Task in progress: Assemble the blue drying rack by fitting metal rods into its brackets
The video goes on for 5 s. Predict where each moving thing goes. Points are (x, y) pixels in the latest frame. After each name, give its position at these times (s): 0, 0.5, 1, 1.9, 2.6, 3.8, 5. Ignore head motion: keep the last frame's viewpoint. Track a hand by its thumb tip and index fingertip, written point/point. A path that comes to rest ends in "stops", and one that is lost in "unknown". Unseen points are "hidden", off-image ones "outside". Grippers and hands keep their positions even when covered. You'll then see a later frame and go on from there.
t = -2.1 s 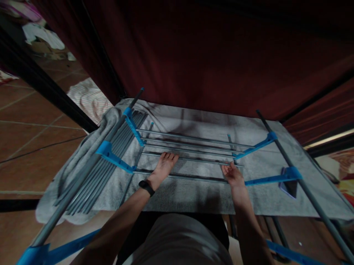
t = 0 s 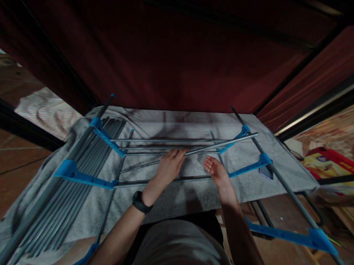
gray metal rod: (179, 155) (173, 165) (178, 166) (180, 163) (173, 164) (172, 163) (175, 164)
left hand: (184, 158)/(187, 152) (177, 168)/(184, 162) (163, 171)/(168, 169) (156, 169)/(163, 168) (142, 169)/(145, 166) (134, 170)/(136, 167) (134, 171)/(139, 165)
right hand: (209, 159)/(211, 158) (214, 162)/(214, 159) (213, 162)/(215, 162) stops

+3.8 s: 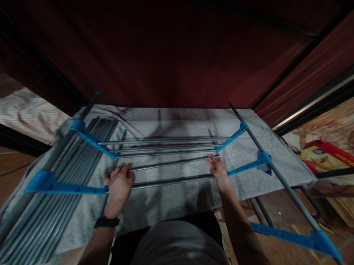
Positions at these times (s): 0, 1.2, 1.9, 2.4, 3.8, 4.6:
left hand: (128, 173)/(131, 169) (128, 175)/(134, 167) (134, 173)/(140, 168) (143, 171)/(148, 168) (147, 172)/(151, 167) (146, 172)/(152, 165)
right hand: (211, 157)/(214, 158) (211, 158)/(215, 159) (214, 158)/(215, 159) (210, 160)/(213, 159) (206, 159)/(209, 160) (204, 161)/(207, 159)

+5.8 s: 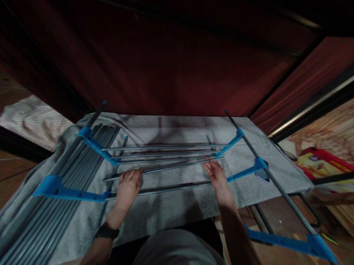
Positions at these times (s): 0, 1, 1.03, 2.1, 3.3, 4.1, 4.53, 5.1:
gray metal rod: (164, 169) (174, 172) (174, 172) (179, 171) hidden (172, 175) (166, 177) (177, 172)
left hand: (139, 177)/(143, 171) (150, 179)/(153, 177) (151, 179)/(154, 177) (163, 183)/(171, 176) unknown

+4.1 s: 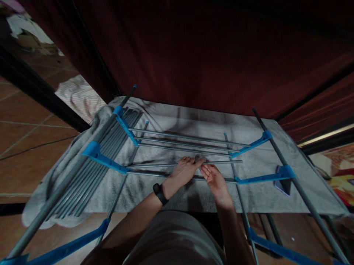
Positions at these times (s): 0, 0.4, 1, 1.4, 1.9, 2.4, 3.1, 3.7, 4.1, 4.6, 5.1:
left hand: (195, 168)/(203, 161) (188, 169)/(196, 164) (162, 162)/(164, 161) (156, 160)/(161, 159) (155, 160)/(159, 159) (156, 160)/(160, 159) (155, 160)/(159, 159) (155, 159)/(159, 157) stops
right hand: (208, 167)/(210, 167) (215, 165)/(216, 166) (225, 165)/(227, 163) (223, 166)/(225, 164) (222, 165)/(223, 163) unknown

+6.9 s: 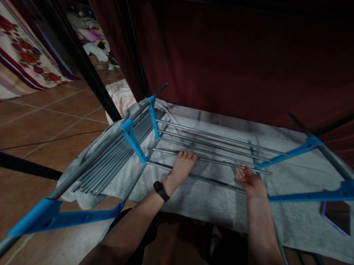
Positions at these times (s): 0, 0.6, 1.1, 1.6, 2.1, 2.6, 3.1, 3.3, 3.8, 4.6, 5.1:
gray metal rod: (207, 160) (211, 161) (211, 159) (217, 156) (211, 158) (195, 153) (193, 152) (192, 151) (194, 152) (199, 152) (202, 155)
left hand: (193, 160)/(195, 158) (200, 163)/(205, 158) (194, 158)/(197, 156) (188, 151)/(189, 148) (185, 152)/(184, 151) (169, 146)/(171, 146) (162, 146)/(164, 144) (160, 143)/(163, 142) (160, 142)/(164, 142) (161, 141)/(164, 140) (157, 140)/(154, 137)
right hand: (245, 169)/(248, 167) (241, 167)/(244, 165) (240, 165)/(243, 163) (244, 165)/(246, 164) (239, 164)/(241, 163) (248, 167)/(250, 164) (253, 167)/(254, 166) (254, 168)/(256, 166) (260, 169)/(261, 168) (267, 172)/(267, 172) (268, 176)/(270, 174)

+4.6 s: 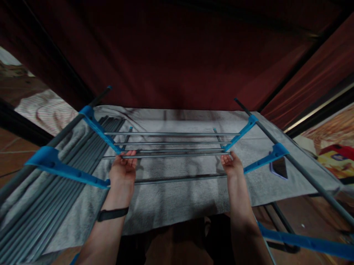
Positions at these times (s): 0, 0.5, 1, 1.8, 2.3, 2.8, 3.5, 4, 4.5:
gray metal rod: (169, 155) (173, 157) (176, 156) (172, 153) (166, 148) (143, 140) (159, 142) (162, 137) (201, 144)
left hand: (121, 156)/(124, 155) (115, 157)/(111, 155) (116, 157)/(108, 152) (110, 148)/(101, 145) (118, 142)/(115, 136) (145, 142)/(139, 130) (171, 148)/(172, 140) (168, 149)/(171, 141) (167, 153)/(171, 142)
right hand: (231, 154)/(231, 154) (233, 157)/(233, 155) (233, 159)/(234, 155) (230, 159)/(232, 156) (225, 158)/(226, 155) (204, 160)/(206, 157) (184, 162)/(184, 160) (186, 160)/(186, 158) (198, 154)/(198, 153)

